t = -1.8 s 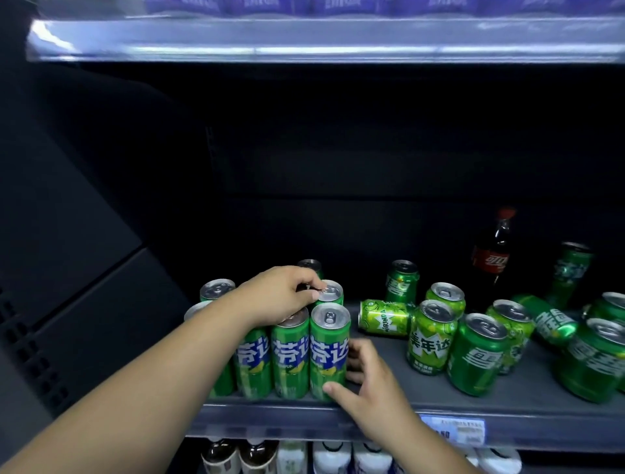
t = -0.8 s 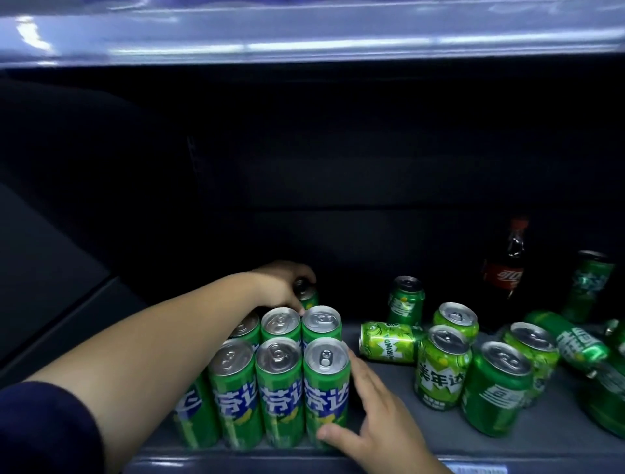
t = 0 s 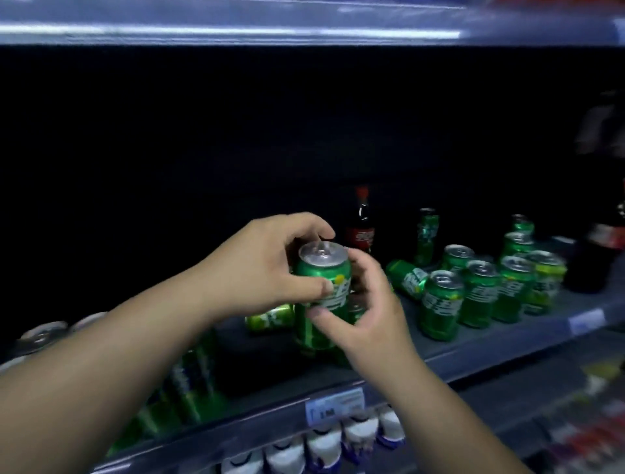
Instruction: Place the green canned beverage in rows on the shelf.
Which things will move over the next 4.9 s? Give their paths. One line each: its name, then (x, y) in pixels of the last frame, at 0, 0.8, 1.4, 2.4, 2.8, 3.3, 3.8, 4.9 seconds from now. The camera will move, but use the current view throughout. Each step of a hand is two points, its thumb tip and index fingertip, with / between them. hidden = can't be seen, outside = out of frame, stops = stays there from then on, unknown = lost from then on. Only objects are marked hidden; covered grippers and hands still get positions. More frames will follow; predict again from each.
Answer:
green Sprite can: (323, 288) (397, 312) stops
green Sprite can: (512, 288) (512, 288) (512, 288) (512, 288) (512, 288) (512, 288) (500, 296) (496, 296)
lime-green Mirinda can: (543, 281) (543, 281) (543, 281) (543, 281) (543, 281) (539, 277) (546, 270) (553, 264)
tall green Fanta can: hidden hidden hidden hidden hidden hidden (529, 272) (510, 273)
left hand: (336, 290)/(339, 241) (361, 343)/(325, 284) (415, 297)/(393, 259) (411, 286)/(422, 265) (435, 277)/(435, 256) (529, 285)/(524, 244) (533, 279)/(525, 265) (527, 278)/(514, 263)
right hand: (311, 313)/(337, 253) (388, 327)/(401, 283) (463, 281)/(469, 246) (465, 289)/(463, 259) (471, 282)/(468, 248) (536, 292)/(532, 253) (546, 282)/(547, 245) (499, 295)/(509, 276)

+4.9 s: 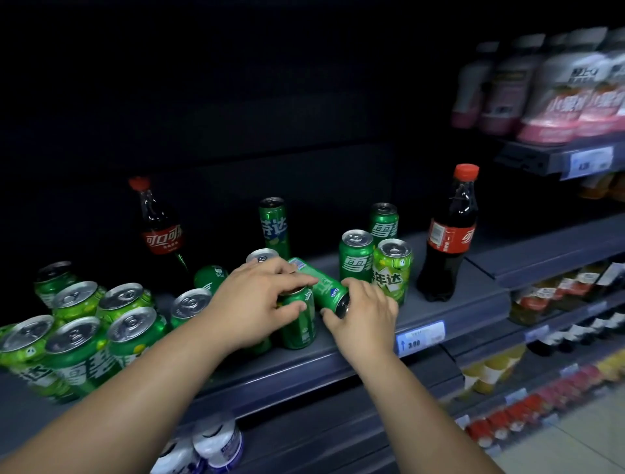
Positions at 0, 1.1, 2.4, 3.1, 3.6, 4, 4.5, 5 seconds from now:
tall green Fanta can: (320, 286) (346, 290) outside outside outside stops
left hand: (305, 302)/(317, 276) (302, 303)/(306, 251) outside outside outside (110, 357)/(139, 287) (214, 316)/(212, 282) (214, 326)/(212, 286)
right hand: (323, 308)/(342, 283) (333, 307)/(352, 246) outside outside outside (213, 269)/(226, 236) (271, 223)/(282, 195) (267, 229)/(276, 199)

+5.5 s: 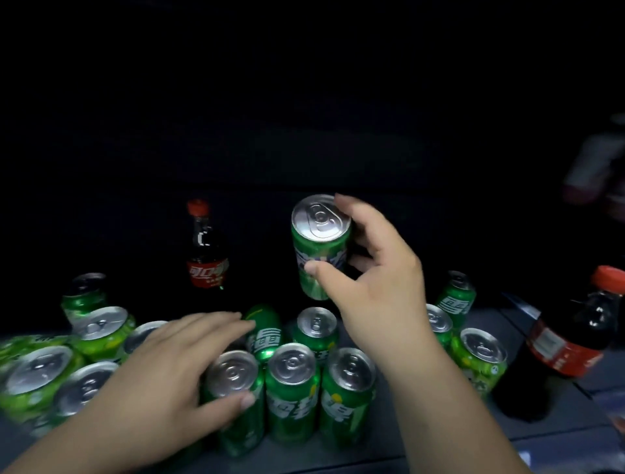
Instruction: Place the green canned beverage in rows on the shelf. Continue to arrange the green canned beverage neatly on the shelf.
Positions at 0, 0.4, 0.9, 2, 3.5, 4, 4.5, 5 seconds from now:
green Sprite can: (292, 391) (292, 391) (292, 391) (292, 391) (292, 391) (292, 391) (299, 404) (402, 404)
green Sprite can: (348, 395) (348, 395) (348, 395) (348, 395) (348, 395) (357, 395) (367, 395) (467, 403)
tall green Fanta can: (320, 246) outside outside outside outside stops
left hand: (253, 399)/(253, 323) outside outside outside (105, 463)/(77, 379) (174, 458)/(157, 347) (308, 432)/(316, 344) (415, 422)/(411, 340)
right hand: (308, 264)/(330, 198) outside outside outside (175, 471)/(214, 406) (247, 414)/(281, 356) (339, 417)/(390, 350) (442, 420)/(492, 369)

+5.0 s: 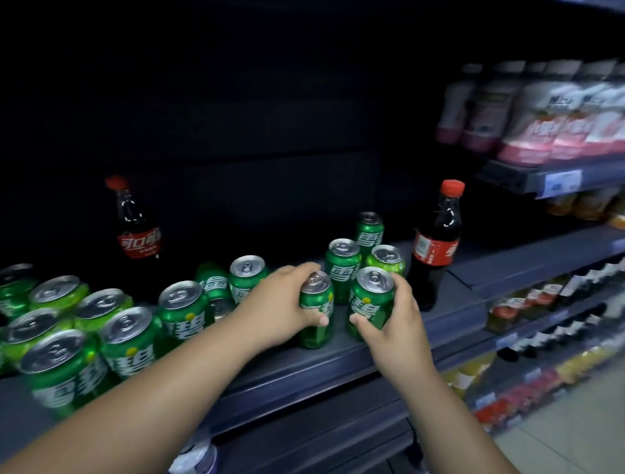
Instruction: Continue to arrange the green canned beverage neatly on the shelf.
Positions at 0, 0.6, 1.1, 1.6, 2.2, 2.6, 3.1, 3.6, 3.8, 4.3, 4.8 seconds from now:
green Sprite can: (134, 342) (134, 342) (134, 342) (134, 342) (134, 342) (161, 336) (229, 331) (259, 330) (233, 326) stops
green Sprite can: (64, 369) (64, 369) (64, 369) (64, 369) (64, 369) (77, 376) (126, 365) (198, 333) (180, 334) stops
green Sprite can: (185, 311) (185, 311) (186, 321) (226, 308) (291, 286) stops
green Sprite can: (249, 279) (249, 279) (252, 285) (289, 259) stops
green Sprite can: (315, 309) (338, 294) stops
green Sprite can: (371, 303) (388, 295) stops
lime-green Mirinda can: (103, 309) (103, 309) (103, 309) (103, 309) (103, 309) (103, 309) (103, 309) (103, 309) (103, 309) (103, 309) (100, 328)
left hand: (329, 321)/(323, 264) (267, 302)/(261, 246) (196, 330)/(182, 285) (240, 305)/(228, 275) (259, 309)/(254, 256) (105, 384)/(71, 330) (154, 376)/(139, 327) (223, 371)/(204, 315) (202, 382)/(175, 314) outside (7, 366)/(18, 309)
right hand: (352, 318)/(385, 273) (286, 317)/(311, 249) (237, 296)/(262, 252) (262, 297)/(306, 248) (296, 317)/(313, 265) (138, 375)/(170, 303) (214, 358)/(234, 303) (252, 368)/(275, 300) (228, 355)/(263, 288) (42, 379)/(55, 315) (84, 349)/(103, 285)

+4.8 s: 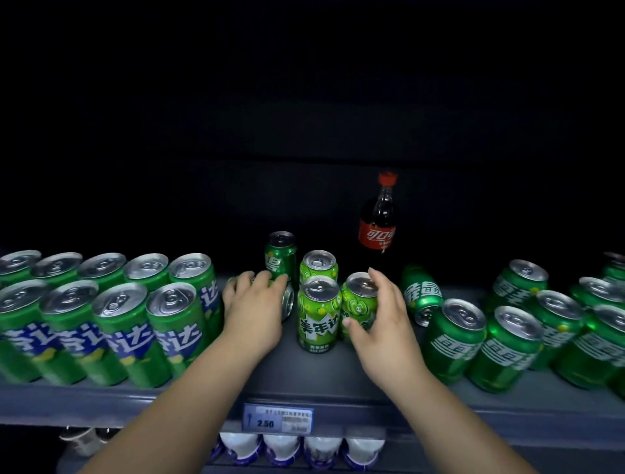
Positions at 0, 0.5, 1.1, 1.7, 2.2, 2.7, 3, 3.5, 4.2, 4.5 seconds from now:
lime-green Mirinda can: (264, 296) (280, 317) (321, 333) (313, 312) (307, 319) (307, 312) (300, 325) (287, 335) stops
lime-green Mirinda can: (318, 314) (318, 314) (318, 314) (318, 314) (318, 314) (318, 314) (337, 318) (367, 325) (348, 344) (346, 343)
lime-green Mirinda can: (359, 305) (376, 315) (415, 321) (422, 316) stops
left hand: (274, 311)/(283, 268) (299, 341)/(305, 286) (337, 362)/(344, 302) (327, 335)/(317, 284) (326, 323)/(315, 279) (271, 299)/(305, 310) (274, 326)/(301, 332) (294, 370)/(283, 318) (296, 371)/(286, 314) (296, 380)/(290, 316)
right hand: (347, 320)/(367, 269) (371, 322)/(383, 281) (409, 331)/(417, 287) (398, 343)/(410, 299) (374, 352)/(387, 312) (315, 331)/(345, 276) (313, 314)/(322, 285) (334, 327)/(371, 292) (314, 370)/(369, 307) (322, 378)/(350, 326)

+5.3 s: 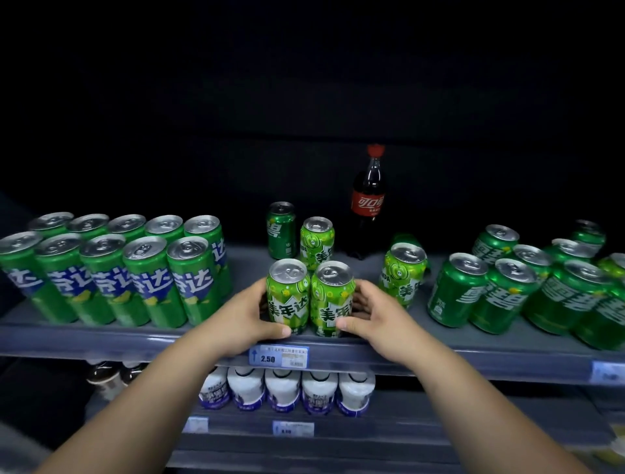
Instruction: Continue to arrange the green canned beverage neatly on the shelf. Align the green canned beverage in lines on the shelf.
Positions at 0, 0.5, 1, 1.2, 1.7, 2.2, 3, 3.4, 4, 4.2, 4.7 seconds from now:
lime-green Mirinda can: (288, 296) (287, 297) (287, 297) (287, 297) (287, 297) (287, 297) (287, 297) (288, 305) (270, 299) (268, 299) (262, 288)
lime-green Mirinda can: (332, 298) (332, 299) (332, 299) (332, 299) (332, 299) (332, 299) (332, 299) (330, 299) (312, 297) (311, 295) (305, 290)
lime-green Mirinda can: (316, 243) (316, 243) (318, 244) (315, 246) (300, 251) (299, 250) (296, 253) (298, 251) (280, 249) (279, 248) (270, 241)
lime-green Mirinda can: (402, 275) (402, 275) (394, 275) (383, 272) (346, 251) (340, 252) (331, 253) (331, 250) (313, 250) (312, 248) (308, 242)
left hand: (292, 335)/(290, 286) (305, 239)/(296, 212) (331, 241)/(323, 217) (322, 246)/(320, 222) (300, 257)/(309, 229) (298, 244)/(301, 229) (293, 251)/(307, 238) (315, 263)/(307, 230) (306, 279)/(292, 234) (299, 262)/(292, 224) (284, 223)/(292, 190)
right hand: (332, 325)/(338, 285) (391, 277)/(404, 247) (389, 283)/(406, 248) (376, 276)/(387, 247) (350, 265)/(351, 244) (343, 246)/(342, 228) (336, 249)/(335, 246) (323, 330)/(342, 240) (296, 321)/(329, 236) (297, 319)/(325, 234) (288, 270)/(318, 211)

